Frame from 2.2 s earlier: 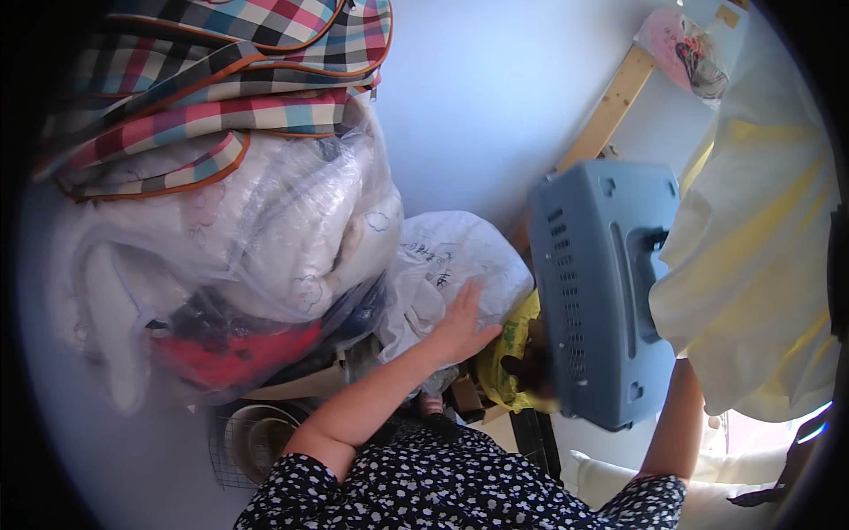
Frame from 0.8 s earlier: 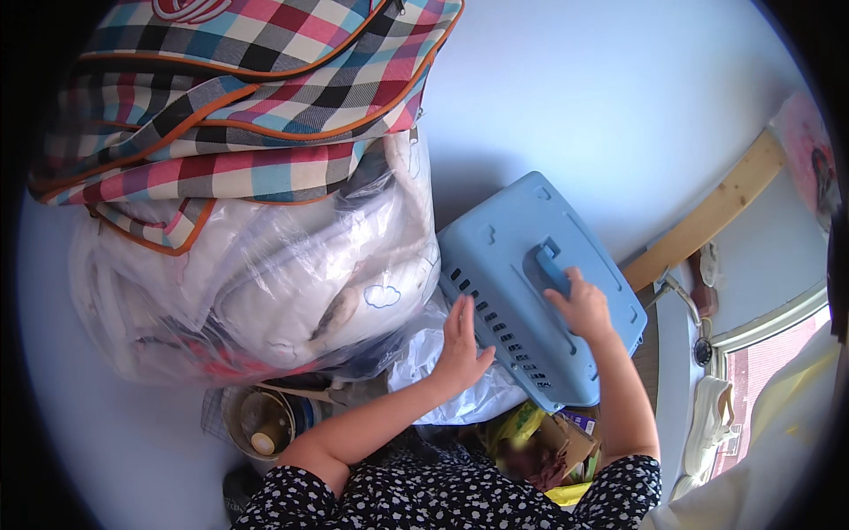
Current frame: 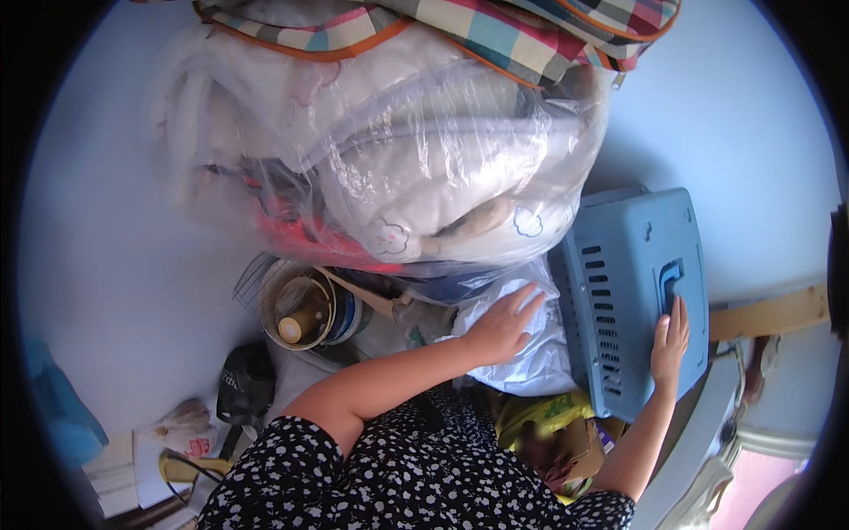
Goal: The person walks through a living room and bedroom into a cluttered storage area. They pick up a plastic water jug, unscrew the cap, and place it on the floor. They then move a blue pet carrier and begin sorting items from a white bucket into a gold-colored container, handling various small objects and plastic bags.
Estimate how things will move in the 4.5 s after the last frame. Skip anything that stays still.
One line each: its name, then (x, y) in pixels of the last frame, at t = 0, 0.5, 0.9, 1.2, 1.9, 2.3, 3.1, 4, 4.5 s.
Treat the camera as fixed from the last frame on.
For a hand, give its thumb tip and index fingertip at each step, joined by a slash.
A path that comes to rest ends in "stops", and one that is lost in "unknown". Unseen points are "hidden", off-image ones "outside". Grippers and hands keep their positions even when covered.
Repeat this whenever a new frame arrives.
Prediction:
blue pet carrier: (634, 298) (632, 301) (637, 300) (644, 289) (631, 327) stops
metal wire rack: (269, 282) (269, 282) (269, 282) (269, 282) (269, 282) (269, 282) (269, 282) (266, 341) (308, 359)
gold-colored bucket: (302, 307) (302, 307) (302, 307) (302, 307) (302, 307) (302, 307) (302, 307) (302, 307) (329, 318)
left hand: (526, 335)/(542, 294) (462, 346)/(475, 315) (598, 326)/(580, 310) (587, 331)/(593, 335) (564, 317)/(568, 319) (446, 338)/(474, 338) (253, 297)/(249, 307) (262, 359)/(267, 349) (299, 309)/(293, 302)
right hand: (665, 318)/(678, 299) (666, 311)/(673, 305) (661, 314)/(673, 310) (655, 313)/(675, 309) (655, 321)/(675, 300) (435, 349)/(452, 306) (344, 353)/(341, 335) (303, 347)/(295, 326) (353, 376)/(343, 366)

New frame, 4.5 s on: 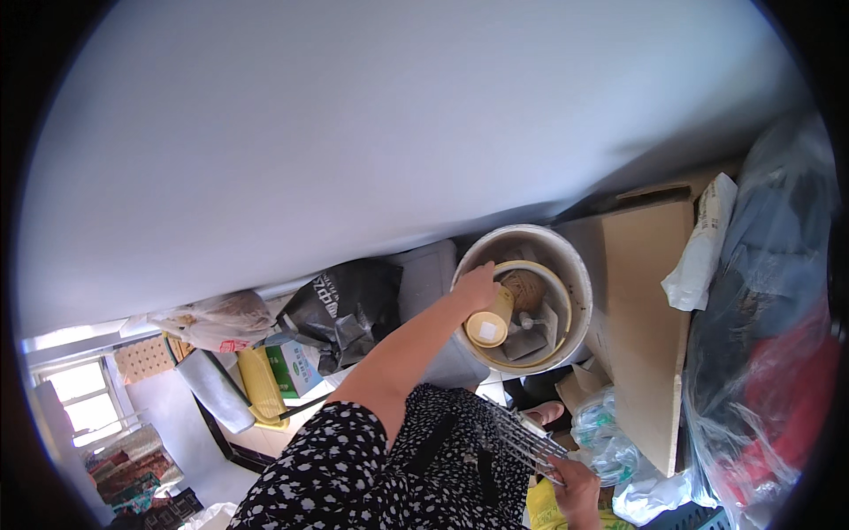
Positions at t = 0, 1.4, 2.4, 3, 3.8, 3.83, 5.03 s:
metal wire rack: (528, 444) (565, 449) (553, 459) (526, 505) (523, 509) (522, 509) (530, 514)
gold-colored bucket: (517, 314) (369, 356) (483, 436) (537, 443) (533, 438) (533, 439) (537, 445)
stack of tan paper cups: (490, 321) (355, 393) (465, 464) (515, 469) (516, 473) (516, 473) (515, 519)
plastering trowel: (536, 331) (415, 355) (517, 427) (569, 437) stops
metal putty scraper: (524, 344) (420, 387) (520, 457) (562, 469) (562, 460) (562, 461) hidden
left hand: (495, 284)/(488, 262) (315, 368)/(322, 356) (428, 448)/(433, 432) (494, 478)/(492, 442) (503, 505)/(536, 507) (501, 504)/(535, 507) (489, 529)/(537, 518)
right hand: (555, 475)/(553, 459) (571, 469)/(572, 460) (518, 484)/(529, 465) (546, 485)/(546, 472) (547, 491)/(551, 477) stops

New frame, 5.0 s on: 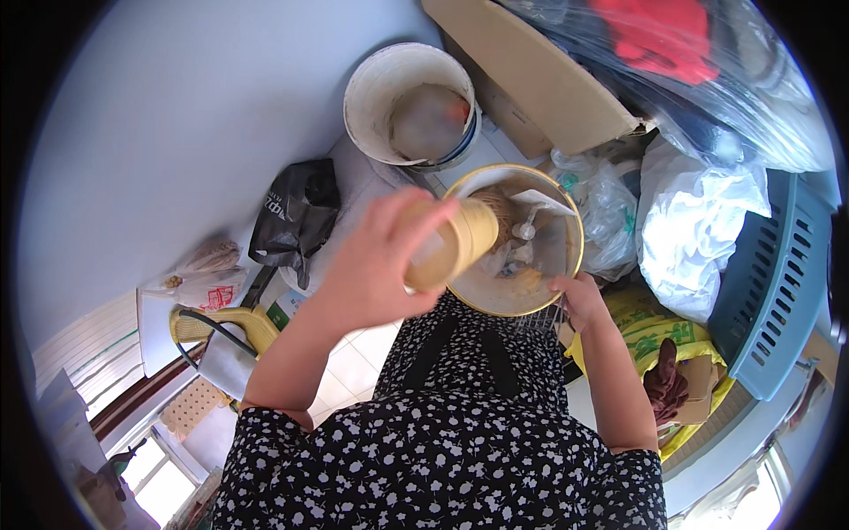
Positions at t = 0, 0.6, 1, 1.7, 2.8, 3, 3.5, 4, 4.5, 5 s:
metal wire rack: (541, 319) hidden hidden (563, 274) (583, 250) (579, 248) (567, 244) (564, 244) (567, 253) (561, 225)
gold-colored bucket: (512, 241) (505, 262) (498, 267) (494, 289) (510, 267) (514, 266) (504, 264) (504, 270) (502, 282) (500, 273)
stack of tan paper cups: (448, 244) (487, 284) (489, 307) (503, 328) (517, 307) (523, 305) (516, 325) (518, 344) (511, 349) (512, 327)
plastering trowel: (537, 215) (529, 228) (520, 228) (503, 257) (471, 291) (481, 279) (461, 325) (460, 349) (459, 339) (465, 331)
metal putty scraper: hidden (550, 260) (546, 257) hidden (562, 259) (565, 249) (550, 260) (522, 303) (531, 335) (521, 300)
left hand: (431, 282)/(454, 205) (483, 345)/(523, 310) (473, 252)/(472, 226) (472, 278)/(472, 269) (440, 326)/(451, 321) (456, 330)/(471, 315) (535, 263)/(536, 241) (497, 297)/(511, 294) (499, 333)/(519, 330) (482, 293)/(496, 277)
right hand: (552, 283)/(549, 273) (552, 298)/(550, 277) (552, 300)/(549, 278) (553, 306)/(550, 284) (569, 290)/(570, 270) (574, 288)/(569, 270) (567, 298)/(566, 272) (565, 308)/(569, 275) (563, 308)/(566, 284) (557, 297)/(555, 276)

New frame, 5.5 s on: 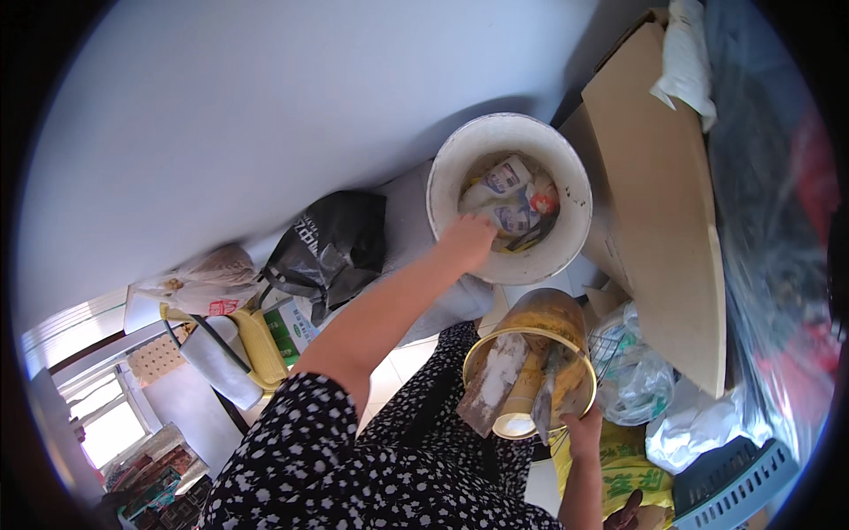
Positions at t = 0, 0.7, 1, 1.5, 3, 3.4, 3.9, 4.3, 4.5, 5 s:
metal wire rack: (608, 358) (550, 452) (546, 456) (616, 406) hidden hidden hidden hidden hidden hidden
gold-colored bucket: (531, 368) (546, 377) (546, 381) (548, 395) (559, 393) (564, 396) (562, 401) (566, 399) (567, 399) (570, 390)
stack of tan paper cups: (519, 404) (526, 413) (526, 418) (527, 431) (548, 433) (551, 433) (550, 436) (553, 436) (553, 436) (551, 425)
plastering trowel: (494, 382) (516, 384) (516, 388) (512, 397) (528, 401) (531, 400) (528, 405) (533, 404) (533, 404) (539, 387)
metal putty scraper: (544, 404) (559, 377) (560, 380) (562, 396) (575, 383) (579, 387) hidden hidden hidden (582, 390)
small white printed plastic bag: (501, 196) (506, 200) (510, 206) (505, 218) (422, 216) (366, 209) (400, 296) (375, 307) (363, 348) (279, 351)
left hand: (486, 247)/(490, 242) (477, 222)/(481, 212) (512, 228)/(509, 224) (459, 195)/(470, 195) (474, 200)/(468, 203) (347, 205)/(358, 198) (371, 299)/(375, 298) (355, 262)/(363, 259) (351, 277)/(358, 274) (289, 289)/(286, 293)
right hand: (566, 416)/(576, 393) (561, 431)/(573, 413) (563, 439)/(572, 421) (568, 451)/(577, 431) (589, 447)/(598, 423) (593, 446)/(602, 422) (593, 448)/(601, 425) (597, 449)/(606, 425) (597, 448)/(607, 424) (594, 439)/(599, 422)

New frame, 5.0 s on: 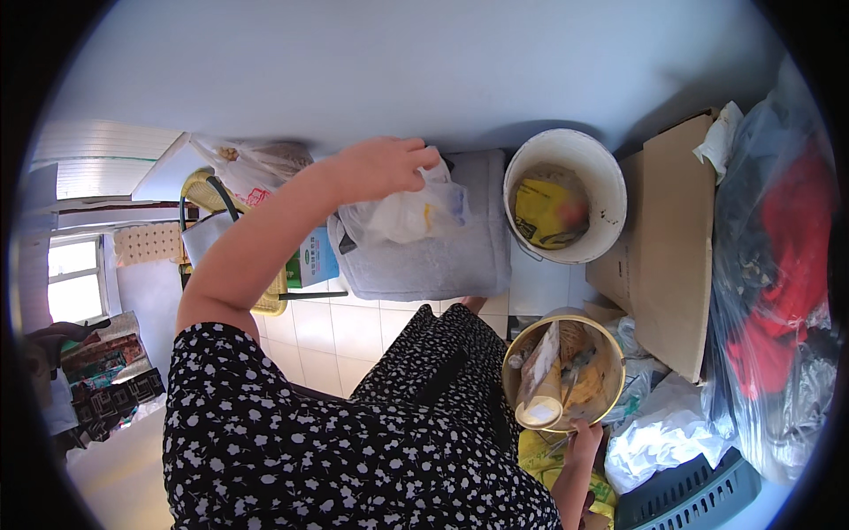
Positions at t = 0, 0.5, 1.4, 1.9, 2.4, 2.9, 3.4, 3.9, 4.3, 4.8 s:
metal wire rack: hidden hidden hidden (536, 436) (535, 424) (531, 433) (526, 442) (520, 451) (523, 446) (538, 444)
white paint bucket: (565, 196) (565, 196) (565, 196) (565, 196) (565, 196) (566, 197) (568, 178) (578, 201) (594, 202) (587, 217)
plastering trowel: (539, 363) (555, 354) (554, 355) (549, 351) (553, 349) (551, 352) (549, 362) (544, 360) stops
metal putty scraper: (574, 375) hidden hidden hidden hidden (572, 372) (568, 390) (564, 391) (566, 387) (581, 374)
small white printed plastic bag: (414, 209) (422, 191) (421, 180) (439, 188) stops
left hand: (402, 182)/(400, 183) (408, 159)/(411, 152) (394, 139)/(393, 141) (402, 166)/(404, 164) (454, 179)/(454, 159) (512, 215)/(507, 214) (476, 205)/(476, 200) (470, 218)/(469, 210) (512, 230)/(511, 228) (509, 244)/(508, 243)
right hand: (575, 421)/(581, 409) (578, 415)/(585, 402) (575, 417)/(583, 404) (566, 419)/(573, 407) (567, 416)/(574, 405) (562, 418)/(568, 407) (558, 431)/(564, 420) (548, 434)/(556, 422) (550, 432)/(558, 420) (570, 431)/(578, 415)

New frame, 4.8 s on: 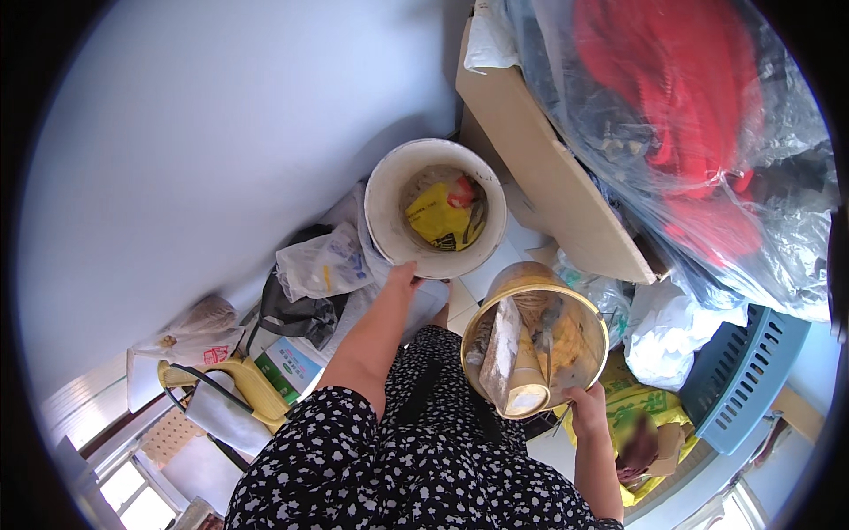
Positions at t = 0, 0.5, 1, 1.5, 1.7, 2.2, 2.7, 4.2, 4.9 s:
metal wire rack: (544, 419) (603, 308) (572, 318) (531, 289) (539, 285) (522, 299) (527, 292) (523, 279) (494, 372)
gold-colored bucket: (535, 344) (531, 336) (494, 329) (447, 318) (443, 311) (418, 260) (424, 230) (434, 292) (502, 310)
white paint bucket: (435, 208) (423, 252) stops
stack of tan paper cups: (524, 380) (524, 376) (503, 389) (470, 369) (476, 357) (457, 268) (386, 173) (479, 311) (560, 333)
plastering trowel: (500, 351) (494, 355) (455, 392) (411, 359) (411, 350) (395, 306) (345, 212) (400, 250) (550, 265)
metal putty scraper: (545, 334) (547, 334) (520, 371) (482, 323) (479, 307) hidden hidden (469, 242) hidden
left hand: (417, 258)/(418, 258) (421, 267)/(404, 248) (439, 361)/(430, 312) (378, 327)/(388, 299) (374, 323)/(386, 298) (365, 305)/(380, 285) (350, 277)/(375, 270) (372, 328)/(381, 299) (448, 363)/(441, 316)
right hand: (567, 392)/(567, 370) (571, 383)/(573, 357) (549, 378)/(560, 335) (515, 344)/(525, 301) (525, 320)/(526, 293) (524, 318)/(527, 288) (528, 312)/(531, 286) (514, 345)/(507, 296) (553, 362)/(546, 336)

